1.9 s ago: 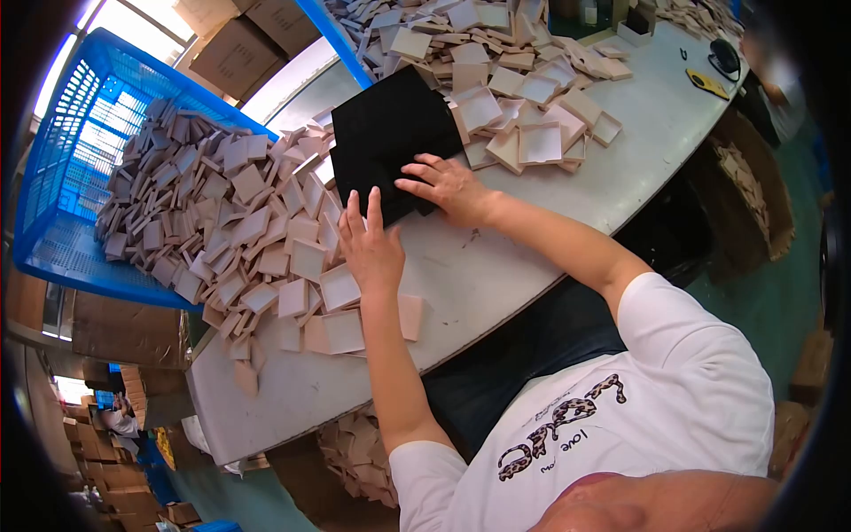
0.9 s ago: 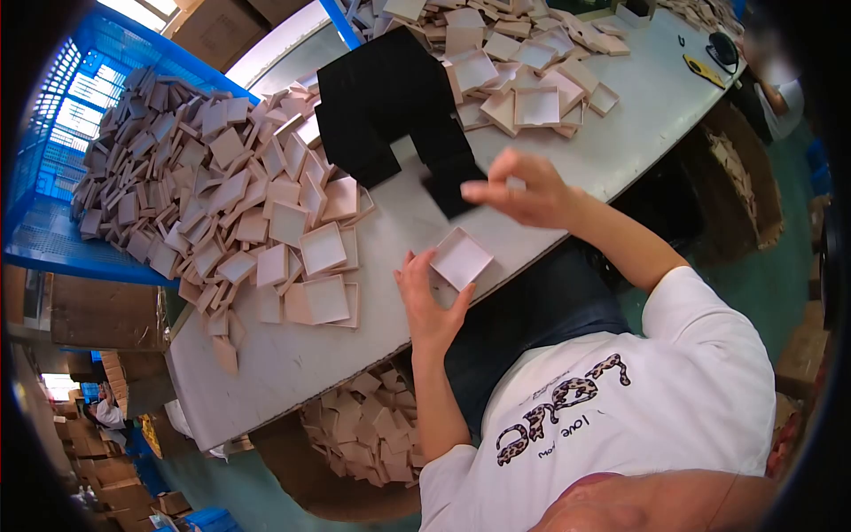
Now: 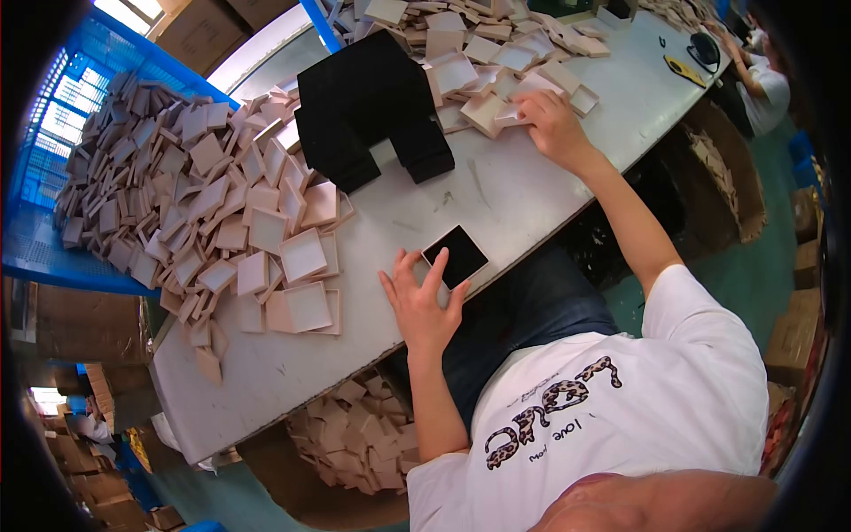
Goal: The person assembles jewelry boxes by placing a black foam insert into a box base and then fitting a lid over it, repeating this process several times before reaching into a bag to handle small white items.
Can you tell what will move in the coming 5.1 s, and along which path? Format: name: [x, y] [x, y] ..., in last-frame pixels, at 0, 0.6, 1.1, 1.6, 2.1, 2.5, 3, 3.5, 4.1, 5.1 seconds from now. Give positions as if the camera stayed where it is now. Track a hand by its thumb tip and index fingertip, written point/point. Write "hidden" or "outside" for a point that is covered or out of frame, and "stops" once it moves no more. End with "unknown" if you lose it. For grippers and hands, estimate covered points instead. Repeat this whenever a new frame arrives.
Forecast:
black foam insert: [455, 257] [441, 271] hidden hidden hidden hidden hidden hidden hidden hidden
pink box lid: [519, 112] [461, 251] [443, 264] [433, 270] stops
pink box base: [308, 306] [308, 306] [308, 306] [308, 306] [311, 279] [467, 252] [456, 253] [464, 251] [460, 251] hidden
black foam insert: hidden hidden hidden hidden [419, 149] [420, 148] [458, 250] [464, 250] [461, 249] hidden
pink box lid: hidden hidden hidden hidden hidden hidden hidden [556, 121] [489, 184] [464, 250]
left hand: [465, 283]/[445, 250] [462, 285]/[400, 241] [457, 282]/[399, 242] [348, 303]/[333, 303] [335, 292]/[331, 291] [472, 278]/[462, 278] [482, 273]/[413, 233] [482, 273]/[457, 234] [479, 270]/[417, 231] [340, 300]/[326, 300]
right hand: [522, 129]/[517, 108] [440, 238]/[434, 229] [463, 292]/[427, 245] [450, 281]/[426, 257] [421, 155]/[417, 141] [421, 144]/[411, 133] [492, 258]/[476, 256] [541, 131]/[542, 112] [491, 160]/[483, 154] [427, 163]/[409, 127]

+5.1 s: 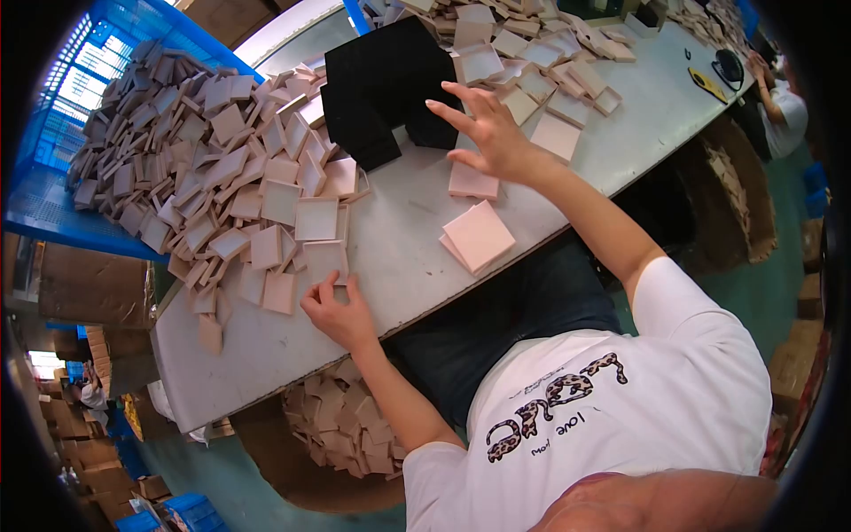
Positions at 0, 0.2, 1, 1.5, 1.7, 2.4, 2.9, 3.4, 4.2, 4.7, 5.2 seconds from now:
pink box base: [316, 219] [316, 219] [316, 219] [316, 219] [316, 219] [320, 218] [352, 200] [485, 225] [486, 224] [467, 244] [486, 256]
pink box base: [326, 261] [340, 248] [471, 232] [477, 234] [474, 242] hidden hidden hidden hidden hidden hidden
black foam insert: hidden [432, 128] [472, 230] [477, 233] [474, 248] hidden hidden hidden hidden hidden hidden
pink box lid: [473, 180] [473, 180] [473, 180] [490, 178] [482, 215] [478, 234] [478, 234] hidden hidden hidden hidden
black foam insert: hidden hidden hidden hidden hidden hidden [441, 127] [491, 171] [486, 228] hidden hidden
pink box lid: [555, 137] [555, 137] [555, 137] [555, 137] [555, 137] [555, 137] [555, 137] [555, 137] [552, 149] [475, 231] [479, 241]
left hand: [350, 276]/[336, 274] [363, 276]/[353, 277] [490, 259]/[435, 209] [494, 257]/[479, 221] [493, 258]/[430, 204] [339, 238]/[331, 238] [358, 237]/[354, 239] [502, 256]/[468, 243] [507, 253]/[484, 218] [506, 259]/[422, 199] [511, 265]/[467, 199]
right hand: [449, 147]/[434, 109] [437, 137]/[430, 127] [496, 247]/[482, 238] [500, 200]/[497, 166] [503, 238]/[471, 187] [466, 169]/[448, 127] [448, 125]/[438, 115] [519, 179]/[509, 170] [551, 171]/[568, 145] [488, 255]/[465, 216] [486, 242]/[465, 216]

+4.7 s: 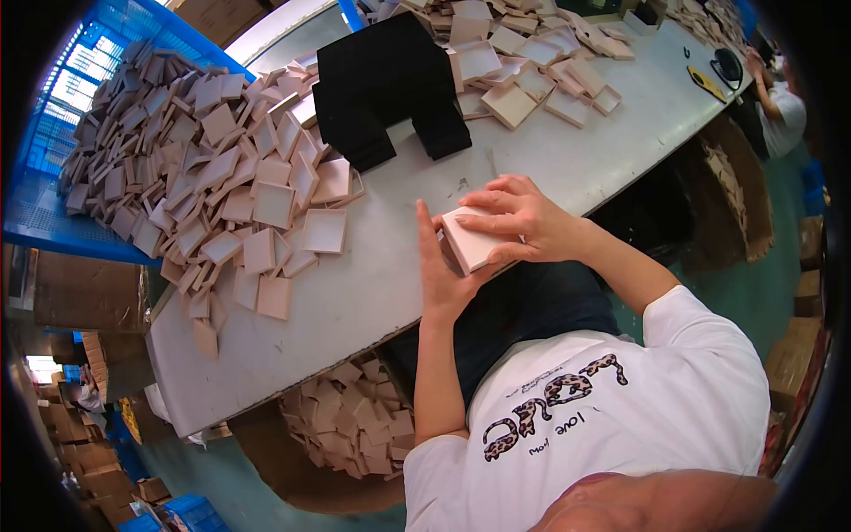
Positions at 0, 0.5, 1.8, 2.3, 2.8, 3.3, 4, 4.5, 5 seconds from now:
pink box base: [465, 253] [481, 263] hidden hidden hidden hidden hidden hidden hidden
black foam insert: hidden hidden hidden [440, 127] [456, 130] [466, 233] [468, 234] [475, 237] hidden
pink box lid: hidden hidden [567, 108] [567, 108] [567, 108] [567, 108] [568, 122] [527, 191] [465, 246]
left hand: [504, 263]/[418, 202] [509, 269]/[465, 203] [282, 231]/[253, 225] [462, 266]/[444, 235] [467, 267]/[441, 224] [468, 268]/[420, 215] [473, 265]/[454, 232] [476, 268]/[453, 227] [476, 271]/[427, 218]
right hand: [487, 260]/[463, 220] [484, 246]/[462, 220] [493, 183]/[483, 167] [451, 137]/[437, 119] [481, 128]/[462, 114] [500, 243]/[482, 243] [562, 129]/[567, 120] [539, 156]/[526, 163] [468, 241]/[452, 218]

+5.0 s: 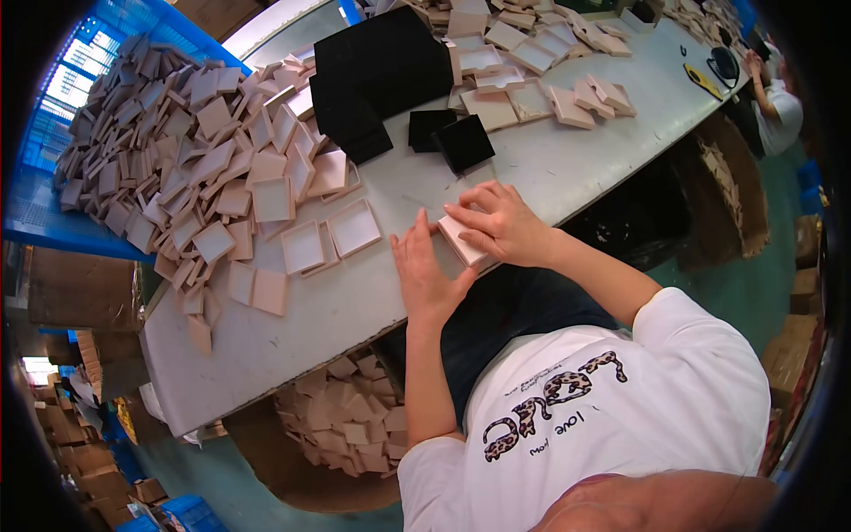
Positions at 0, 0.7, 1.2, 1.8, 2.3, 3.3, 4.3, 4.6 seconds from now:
pink box lid: [464, 237] [478, 245] [478, 248] hidden hidden hidden hidden hidden
pink box base: [354, 229] [354, 229] [354, 229] [474, 228] stops
black foam insert: hidden hidden hidden hidden [432, 124] [431, 121] [477, 227] [476, 227]
left hand: [474, 263]/[425, 209] [473, 271]/[458, 251] [459, 281]/[443, 260] [469, 260]/[466, 258] [493, 257]/[477, 227] [489, 252]/[478, 222] [487, 255]/[456, 207] [489, 251]/[478, 214]
right hand: [466, 233]/[450, 209] [465, 262]/[446, 217] [469, 281]/[444, 229] [468, 162]/[440, 125] [432, 132]/[430, 117] [448, 112]/[432, 102] [500, 247]/[486, 237] [512, 82]/[502, 63]

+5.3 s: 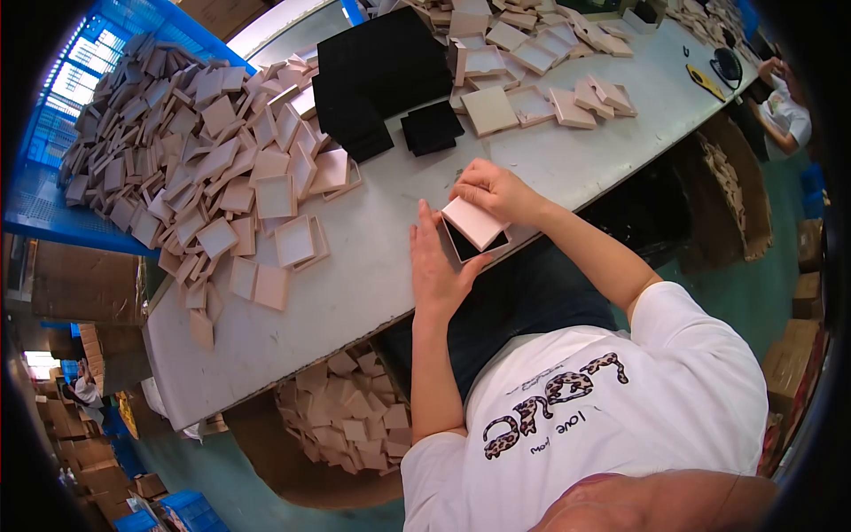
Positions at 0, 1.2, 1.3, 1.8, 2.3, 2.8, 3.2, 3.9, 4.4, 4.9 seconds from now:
pink box base: [294, 241] [294, 241] [294, 241] [289, 239] [290, 218] [473, 228] [479, 228] [479, 223] [479, 222] [472, 234]
black foam insert: hidden hidden hidden [429, 125] [475, 97] [478, 216] [478, 218] [479, 221] [479, 220] [480, 243]
pink box lid: hidden hidden hidden hidden hidden hidden hidden [546, 98] [542, 117] [477, 210]
left hand: [484, 255]/[421, 201] [385, 243]/[357, 234] [320, 243]/[307, 248] [302, 249]/[298, 256] [312, 235]/[304, 240] [495, 249]/[439, 202] [496, 246]/[443, 190] [501, 244]/[478, 206] [497, 241]/[478, 205] [497, 246]/[419, 191]
right hand: [458, 193]/[452, 197] [467, 241]/[445, 212] [452, 190]/[432, 153] [439, 137]/[424, 128] [492, 110]/[483, 92] [509, 229]/[493, 228] [503, 232]/[493, 229] [566, 109]/[563, 105] [556, 121]/[559, 104] [500, 234]/[463, 181]

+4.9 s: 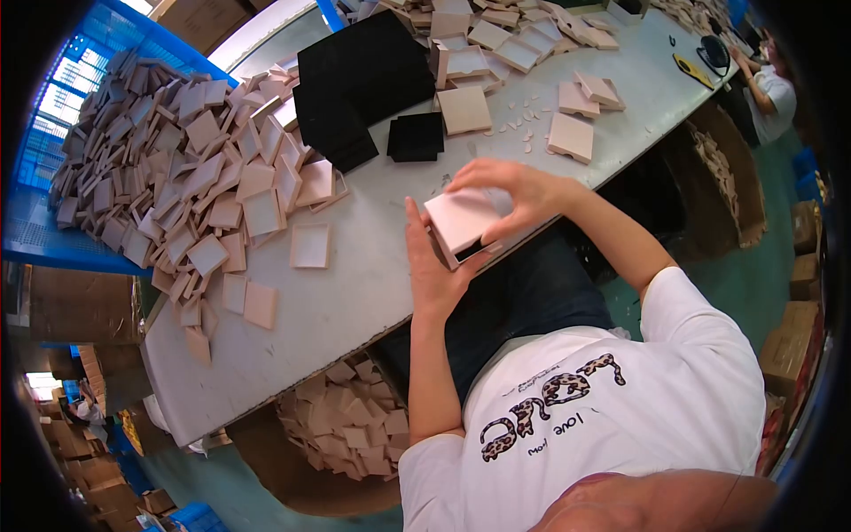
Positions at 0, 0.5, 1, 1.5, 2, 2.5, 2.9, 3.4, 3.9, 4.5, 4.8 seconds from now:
pink box lid: [464, 217] [467, 234] [325, 409] hidden hidden hidden hidden hidden hidden hidden hidden
pink box base: [310, 246] [310, 246] [310, 246] [310, 244] [434, 244] [444, 240] [441, 243] hidden hidden hidden hidden
black foam insert: hidden hidden [416, 133] [412, 136] [432, 221] [446, 237] [443, 244] hidden hidden hidden hidden
pink box lid: [464, 110] [464, 110] [464, 110] [464, 110] [464, 110] [457, 112] [454, 209] [436, 248] [439, 245] [446, 241] [446, 241]
pink box base: hidden hidden [258, 306] [258, 306] [258, 306] [258, 306] [258, 306] [258, 306] [309, 290] [378, 302] [382, 288]
pink box base: hidden hidden [232, 294] [232, 294] [232, 294] [232, 294] [232, 294] [232, 294] [276, 278] [339, 257] hidden
left hand: [487, 251]/[405, 200] [485, 257]/[466, 203] [345, 415]/[305, 401] [333, 251]/[301, 240] [452, 262]/[380, 222] [458, 262]/[425, 222] [456, 260]/[394, 219] [427, 276]/[382, 229] [340, 273]/[287, 264] [397, 328]/[378, 272] [398, 305]/[378, 252]
right hand: [489, 240]/[448, 188] [477, 257]/[453, 200] [510, 153]/[495, 135] [422, 151]/[421, 125] [465, 225]/[440, 226] [467, 135]/[468, 114] [478, 231]/[449, 183] [451, 275]/[424, 242] [448, 271]/[422, 237] [420, 155]/[413, 135] [430, 141]/[428, 135]

